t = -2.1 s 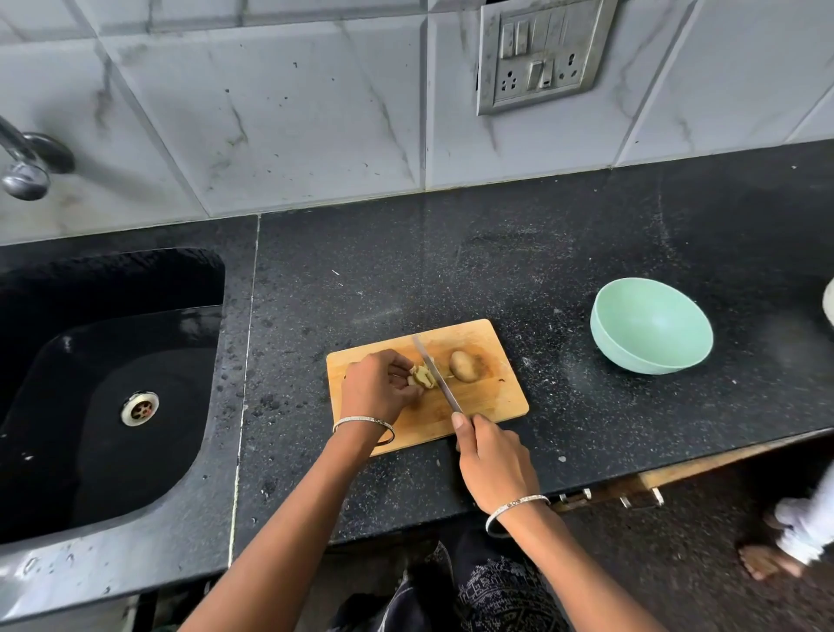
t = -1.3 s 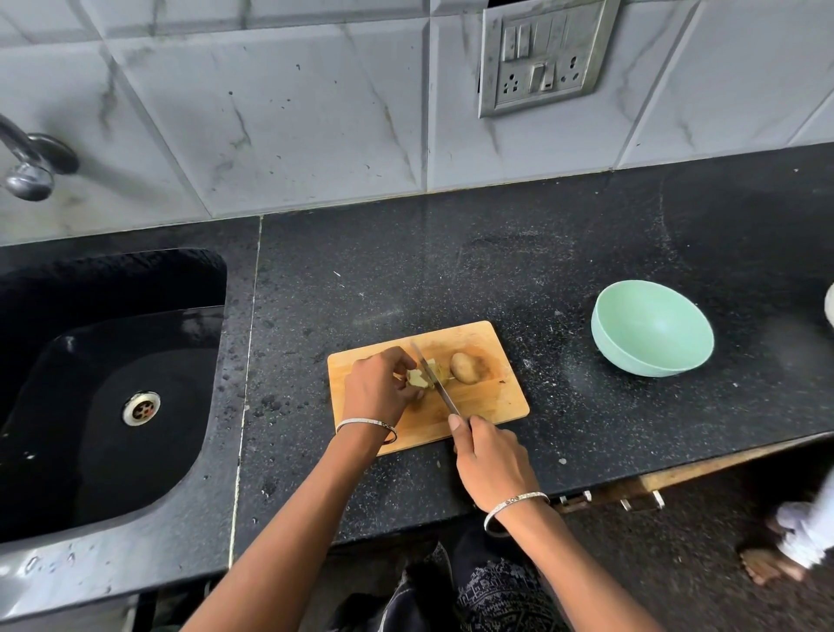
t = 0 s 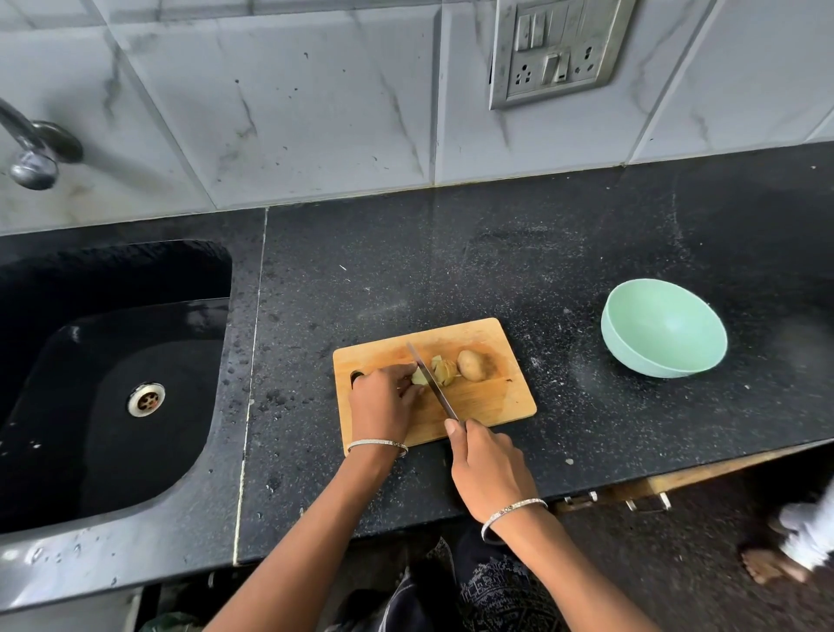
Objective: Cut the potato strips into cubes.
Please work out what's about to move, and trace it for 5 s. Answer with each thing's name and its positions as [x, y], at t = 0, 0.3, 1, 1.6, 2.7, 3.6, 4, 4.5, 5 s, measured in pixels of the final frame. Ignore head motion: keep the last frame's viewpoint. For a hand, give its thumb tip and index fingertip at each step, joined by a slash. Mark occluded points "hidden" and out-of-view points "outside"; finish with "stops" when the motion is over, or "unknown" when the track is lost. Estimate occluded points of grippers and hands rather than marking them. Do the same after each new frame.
steel kitchen knife: [435, 388] [434, 387] [439, 392] [431, 392] [422, 399] [442, 390] [450, 391] [456, 411] [444, 392]
right hand: [451, 417]/[457, 447] [445, 410]/[452, 440] [459, 420]/[461, 446] [449, 419]/[454, 449] [433, 425]/[445, 440] [461, 416]/[469, 442] [471, 418]/[477, 444] [476, 442]/[478, 469] [462, 418]/[467, 444]

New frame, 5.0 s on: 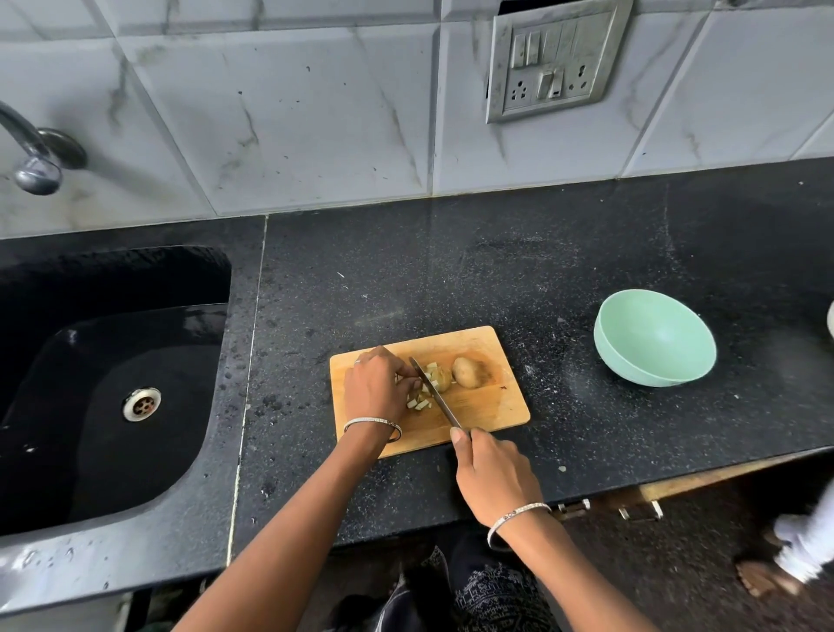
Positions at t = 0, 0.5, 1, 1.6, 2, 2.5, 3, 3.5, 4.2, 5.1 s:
cut potato strips and pieces: [417, 386] [418, 385] [412, 388] [414, 388] [417, 390] [418, 390] [418, 385] [416, 384] [403, 385] [400, 390]
left hand: [416, 380]/[416, 376] [414, 380]/[417, 379] [402, 375]/[402, 380] [415, 403]/[414, 394] [420, 400]/[411, 397] [427, 403]/[420, 391] [425, 401]/[419, 393] [415, 395]/[413, 392] [392, 394]/[407, 373] [400, 403]/[397, 399]
right hand: [456, 424]/[462, 451] [453, 416]/[462, 436] [466, 422]/[472, 446] [455, 439]/[462, 462] [461, 434]/[468, 456] [462, 430]/[465, 459] [452, 440]/[459, 462] [448, 441]/[457, 463] [439, 431]/[451, 447] [455, 437]/[463, 469]

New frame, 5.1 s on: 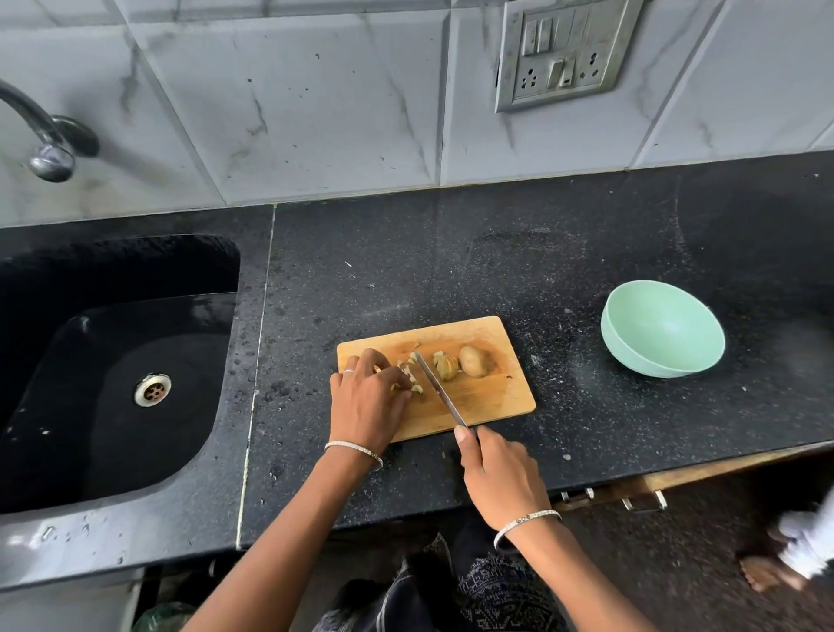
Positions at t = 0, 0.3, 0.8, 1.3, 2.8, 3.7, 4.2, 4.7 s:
steel kitchen knife: [443, 394] [437, 406] [436, 407] [444, 393] [473, 374] [452, 380] [453, 381] [446, 385]
cut potato strips and pieces: [407, 378] [408, 374] [412, 377] [409, 375] [443, 365] [431, 372] stops
left hand: [406, 391]/[403, 387] [414, 381]/[408, 382] [413, 384]/[406, 388] [396, 384]/[394, 377] [451, 365]/[442, 348] [430, 376]/[417, 354] [435, 376]/[428, 352] [429, 371]/[425, 355]
right hand: [461, 423]/[468, 455] [459, 437]/[464, 469] [449, 437]/[459, 452] [459, 421]/[467, 441] [488, 404]/[487, 443] [471, 409]/[472, 441] [466, 413]/[467, 439] [459, 414]/[463, 445]

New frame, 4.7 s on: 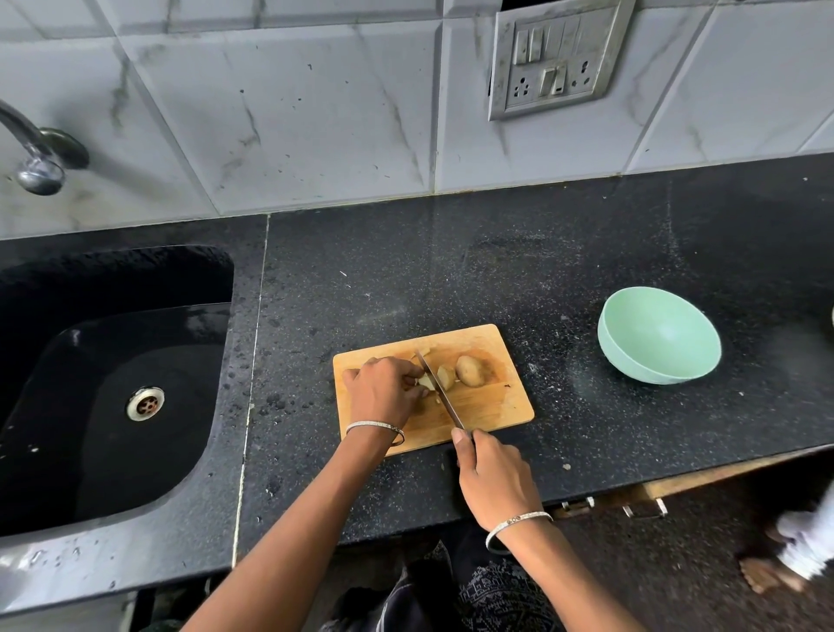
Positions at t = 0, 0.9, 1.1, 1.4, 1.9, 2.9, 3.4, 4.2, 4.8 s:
steel kitchen knife: [444, 396] [447, 399] [438, 397] [437, 398] [432, 396] [432, 406] [449, 372] [434, 387] [434, 388]
cut potato strips and pieces: [425, 382] [424, 383] [422, 383] [422, 383] [422, 384] [400, 395] [399, 395] [406, 392] [407, 394]
left hand: [426, 382]/[423, 365] [425, 387]/[421, 371] [419, 384]/[416, 372] [415, 381]/[414, 371] [411, 384]/[412, 380] [381, 370]/[396, 370] [403, 339]/[399, 350] [414, 361]/[411, 359] [405, 364]/[407, 367]
right hand: [457, 426]/[462, 457] [464, 427]/[465, 449] [455, 425]/[458, 447] [451, 428]/[454, 446] [446, 425]/[454, 444] [455, 421]/[468, 446] [467, 399]/[470, 441] [451, 418]/[459, 443] [453, 416]/[459, 435]

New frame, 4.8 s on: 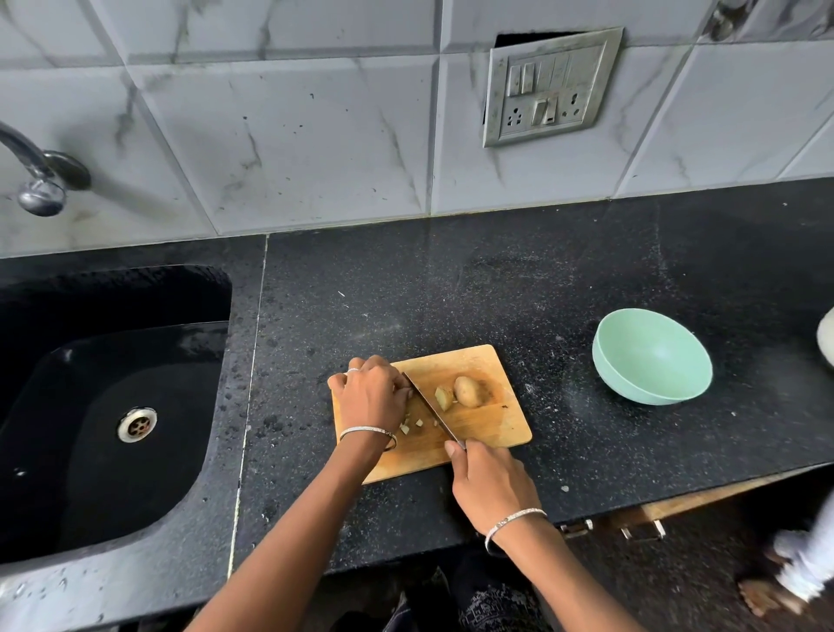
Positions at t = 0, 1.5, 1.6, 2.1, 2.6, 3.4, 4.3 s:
steel kitchen knife: [433, 409] [443, 403] [458, 394] [459, 404] [460, 404] [450, 416] [439, 412]
cut potato strips and pieces: [405, 414] [402, 418] [405, 413] [439, 396] [441, 395] [431, 400] [425, 403]
left hand: [403, 384]/[405, 387] [396, 388]/[386, 399] [408, 387]/[400, 395] [451, 396]/[439, 382] [447, 399]/[433, 388] [431, 405]/[425, 382] [427, 401]/[421, 388]
right hand: [451, 437]/[457, 457] [458, 435]/[461, 467] [471, 427]/[471, 460] [473, 440]/[475, 471] [474, 439]/[475, 470] [463, 445]/[465, 469] [454, 444]/[456, 468]

